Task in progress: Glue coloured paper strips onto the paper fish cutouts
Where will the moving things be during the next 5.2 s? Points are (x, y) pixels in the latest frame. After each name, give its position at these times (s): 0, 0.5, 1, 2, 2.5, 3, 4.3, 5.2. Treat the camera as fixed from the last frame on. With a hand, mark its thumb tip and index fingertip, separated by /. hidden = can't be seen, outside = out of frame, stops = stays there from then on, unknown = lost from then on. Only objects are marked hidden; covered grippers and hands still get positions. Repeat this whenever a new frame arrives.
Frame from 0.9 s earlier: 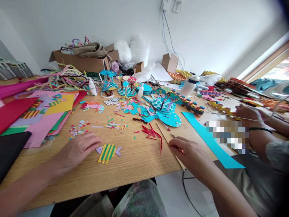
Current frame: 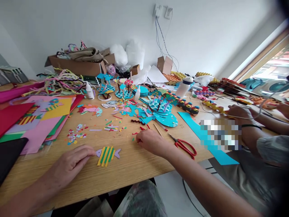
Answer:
tiny yellow paper strip: hidden hidden (139, 139) (120, 146) (119, 144) (115, 136) (114, 144) (115, 141)
left hand: (90, 157)/(96, 157) (84, 154)/(91, 155) (91, 153)/(97, 155) (118, 145)/(121, 147) (115, 143)/(120, 145) (113, 139)/(116, 141) (110, 145)/(113, 145) (116, 140)/(116, 138)
right hand: (142, 141)/(140, 144) (141, 139)/(139, 143) (138, 140)/(140, 141) (121, 147)/(119, 148) (119, 145)/(119, 145) (123, 144)/(123, 146) (118, 146)/(117, 147) (114, 141)/(113, 141)

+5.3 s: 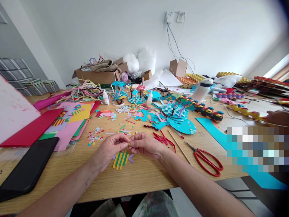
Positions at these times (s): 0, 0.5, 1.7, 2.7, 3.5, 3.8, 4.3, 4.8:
tiny yellow paper strip: (129, 144) (127, 140) (125, 139) (124, 142) (122, 139) (122, 138) (122, 138) (121, 142)
left hand: (130, 144)/(129, 143) (128, 139)/(127, 139) (127, 142)/(128, 139) (125, 141)/(125, 143) (124, 139)/(126, 137) (124, 139)/(126, 138) (123, 140)/(125, 138) (118, 142)/(119, 136)
right hand: (129, 144)/(128, 145) (127, 140)/(127, 142) (127, 140)/(126, 137) (126, 143)/(126, 144) (122, 138)/(123, 141) (122, 138)/(122, 141) (122, 138)/(122, 141) (122, 141)/(123, 143)

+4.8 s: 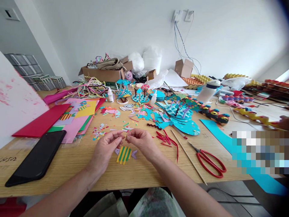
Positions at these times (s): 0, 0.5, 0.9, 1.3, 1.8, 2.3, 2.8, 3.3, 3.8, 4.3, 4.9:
tiny yellow paper strip: (126, 137) (119, 149) (118, 152) (118, 151) hidden hidden hidden hidden hidden hidden hidden
left hand: (123, 138)/(123, 132) (107, 156)/(117, 157) (109, 157)/(117, 156) (111, 158)/(118, 156) (111, 158)/(118, 155) (108, 156)/(118, 154) (113, 160)/(120, 158) (112, 160)/(119, 159) (110, 157)/(119, 152) stops
right hand: (126, 137)/(127, 139) (123, 151)/(122, 153) (122, 152)/(120, 154) (122, 152)/(119, 155) (122, 151)/(120, 154) (136, 139)/(135, 142) (145, 131)/(140, 132) (129, 150)/(122, 151) stops

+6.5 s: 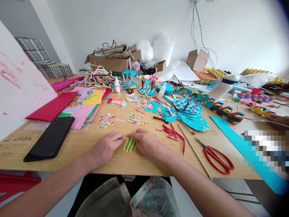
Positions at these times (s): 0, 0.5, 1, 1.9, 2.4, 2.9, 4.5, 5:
yellow and green striped paper fish: (130, 145) (130, 145) (129, 145) (130, 144) (131, 147) (132, 146) (87, 101) (87, 101)
left hand: (121, 142)/(126, 141) (120, 142)/(126, 142) (119, 139)/(128, 139) (120, 138)/(122, 138) (123, 140)/(123, 141) (128, 140)/(127, 139) (80, 101)/(78, 99) (124, 110)/(126, 113)
right hand: (137, 140)/(127, 137) (136, 141)/(127, 137) (137, 140)/(129, 138) (141, 139)/(134, 137) (142, 146)/(141, 145) (144, 146)/(142, 146) unknown

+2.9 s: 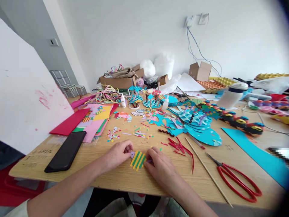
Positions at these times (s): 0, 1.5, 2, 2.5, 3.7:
yellow and green striped paper fish: (138, 160) (98, 117) stops
left hand: (133, 154)/(132, 153) (91, 117)/(91, 115) (128, 124)/(130, 128) (152, 146)/(156, 150) (148, 143)/(155, 144)

